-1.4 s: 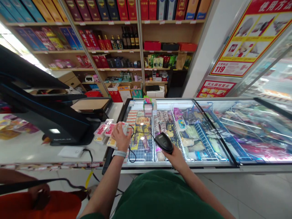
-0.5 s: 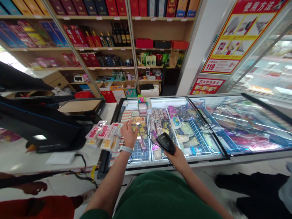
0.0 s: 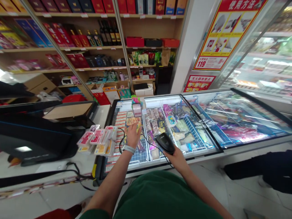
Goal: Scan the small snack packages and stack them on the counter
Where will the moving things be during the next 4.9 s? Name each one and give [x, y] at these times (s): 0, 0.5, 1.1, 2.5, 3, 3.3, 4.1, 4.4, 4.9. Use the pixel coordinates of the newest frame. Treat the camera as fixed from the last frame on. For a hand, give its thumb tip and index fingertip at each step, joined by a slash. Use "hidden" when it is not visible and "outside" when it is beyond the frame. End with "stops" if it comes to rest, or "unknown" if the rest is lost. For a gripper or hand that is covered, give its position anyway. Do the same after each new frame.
black handheld barcode scanner: [165, 143] [169, 143] [173, 142] [176, 143] [176, 142] [172, 142] [165, 141] [163, 142] [160, 143]
clear snack box with blue label: [171, 120] [171, 120] [171, 120] [168, 120] [165, 120] [159, 124] [149, 139] [148, 143] [146, 145]
left hand: [140, 128]/[138, 123] [150, 125]/[150, 128] [162, 125]/[161, 128] [171, 123]/[166, 118] [166, 122]/[163, 118] [159, 125]/[158, 122] [145, 140]/[149, 138] [144, 144]/[148, 140] [144, 143]/[146, 141]
right hand: [165, 151]/[164, 144] [168, 150]/[168, 145] [171, 148]/[172, 146] [173, 147]/[174, 146] [172, 148]/[174, 145] [171, 148]/[171, 143] [164, 148]/[165, 143] [162, 150]/[163, 143] [159, 151]/[159, 144]

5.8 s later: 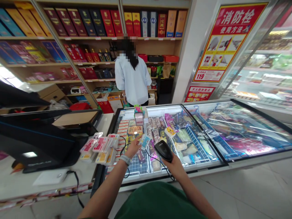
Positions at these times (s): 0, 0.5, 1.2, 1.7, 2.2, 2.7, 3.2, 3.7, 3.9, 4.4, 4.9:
clear snack box with blue label: [145, 142] [144, 135] [144, 133] [139, 132] [137, 131] stops
left hand: [142, 147]/[143, 137] [138, 139]/[142, 129] [137, 137]/[141, 127] [133, 135]/[136, 125] [131, 135]/[135, 125] [132, 134]/[136, 124] [132, 133]/[136, 124] [132, 133]/[136, 124] [132, 134]/[136, 124] [132, 134]/[136, 124] [130, 134]/[133, 124]

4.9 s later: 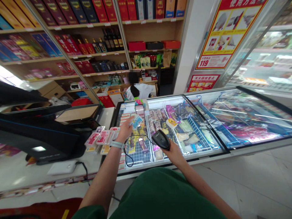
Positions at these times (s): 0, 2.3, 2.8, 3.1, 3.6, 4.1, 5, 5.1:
black handheld barcode scanner: [161, 140] [161, 141] [164, 139] [166, 138] [170, 138] [172, 139] [176, 139] [176, 139]
clear snack box with blue label: [136, 122] hidden [90, 138] stops
right hand: [163, 148]/[162, 142] [163, 148]/[162, 142] [165, 147]/[164, 140] [166, 146]/[166, 140] [169, 145]/[169, 139] [171, 146]/[172, 140] [173, 143]/[175, 142] [172, 142]/[175, 142]

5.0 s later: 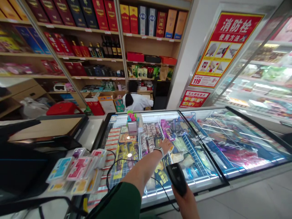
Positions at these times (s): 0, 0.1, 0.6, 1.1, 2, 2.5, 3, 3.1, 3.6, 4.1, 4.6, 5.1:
black handheld barcode scanner: [177, 178] [176, 178] [172, 180] [168, 180] [164, 181] [162, 182] [162, 183] [163, 183] [161, 183] [160, 182] [157, 183] [156, 184]
clear snack box with yellow label: [170, 147] [170, 147] [162, 152] [153, 156] [142, 164] [135, 168] [135, 167] [134, 167] [134, 166] [132, 161] [134, 153] [135, 152]
left hand: [168, 147]/[172, 144] [168, 148]/[171, 145] [159, 158]/[162, 148] [151, 161]/[152, 155] [137, 166]/[139, 159] [131, 172]/[132, 164] [133, 177]/[131, 166] [132, 176]/[130, 165] [132, 176]/[131, 163] [131, 169]/[129, 158] [133, 162]/[130, 152] [133, 161]/[131, 150]
right hand: [174, 185]/[175, 180] [173, 185]/[175, 180] [169, 188]/[171, 180] [166, 191]/[168, 180] [164, 194]/[164, 180] [162, 196]/[162, 183] [162, 198]/[162, 185] [162, 199]/[163, 185] [162, 198]/[162, 186] [160, 197]/[160, 185] [158, 198]/[157, 185] [157, 199]/[156, 187]

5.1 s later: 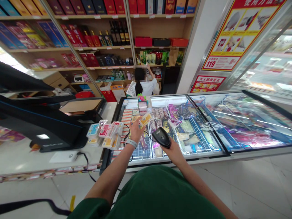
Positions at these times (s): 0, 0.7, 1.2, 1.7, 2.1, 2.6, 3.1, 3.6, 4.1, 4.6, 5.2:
black handheld barcode scanner: [162, 137] [161, 136] [155, 134] [153, 134] [153, 134] stops
clear snack box with yellow label: [145, 119] [145, 119] [142, 119] [140, 119] [139, 118] [137, 118] [125, 119] [92, 127] [93, 130] stops
left hand: [144, 126]/[142, 118] [143, 126]/[141, 118] [140, 125]/[138, 117] [138, 125]/[135, 117] [137, 125]/[134, 117] [136, 126]/[133, 118] [127, 127]/[119, 120] [97, 131]/[86, 131] [97, 133]/[88, 134] [97, 131]/[83, 131] [100, 123]/[91, 119]
right hand: [162, 146]/[161, 140] [161, 144]/[161, 138] [158, 142]/[156, 135] [156, 142]/[155, 135] [155, 142]/[153, 135] [154, 143]/[153, 136] stops

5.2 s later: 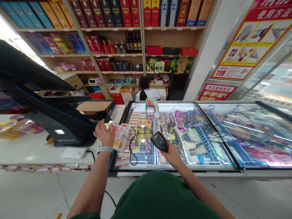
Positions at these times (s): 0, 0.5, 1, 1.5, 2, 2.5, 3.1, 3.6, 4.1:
black handheld barcode scanner: [160, 141] [163, 141] [167, 142] [171, 142] [174, 142] [180, 143] [184, 144] stops
clear snack box with purple label: [181, 130] [181, 130] [181, 130] [181, 130] [181, 130] [181, 130] [181, 130] [179, 129] [173, 135]
left hand: [112, 124]/[104, 120] [141, 129]/[140, 120] [151, 133]/[153, 123] [157, 133]/[160, 124] [162, 134]/[166, 125] [170, 136]/[174, 129] [176, 132]/[183, 128] [178, 131]/[181, 130] [170, 136]/[174, 133]
right hand: [161, 149]/[160, 143] [164, 150]/[163, 143] [168, 150]/[167, 143] [173, 151]/[172, 144] [175, 151]/[174, 144] [180, 150]/[180, 144] [183, 150]/[183, 145] stops

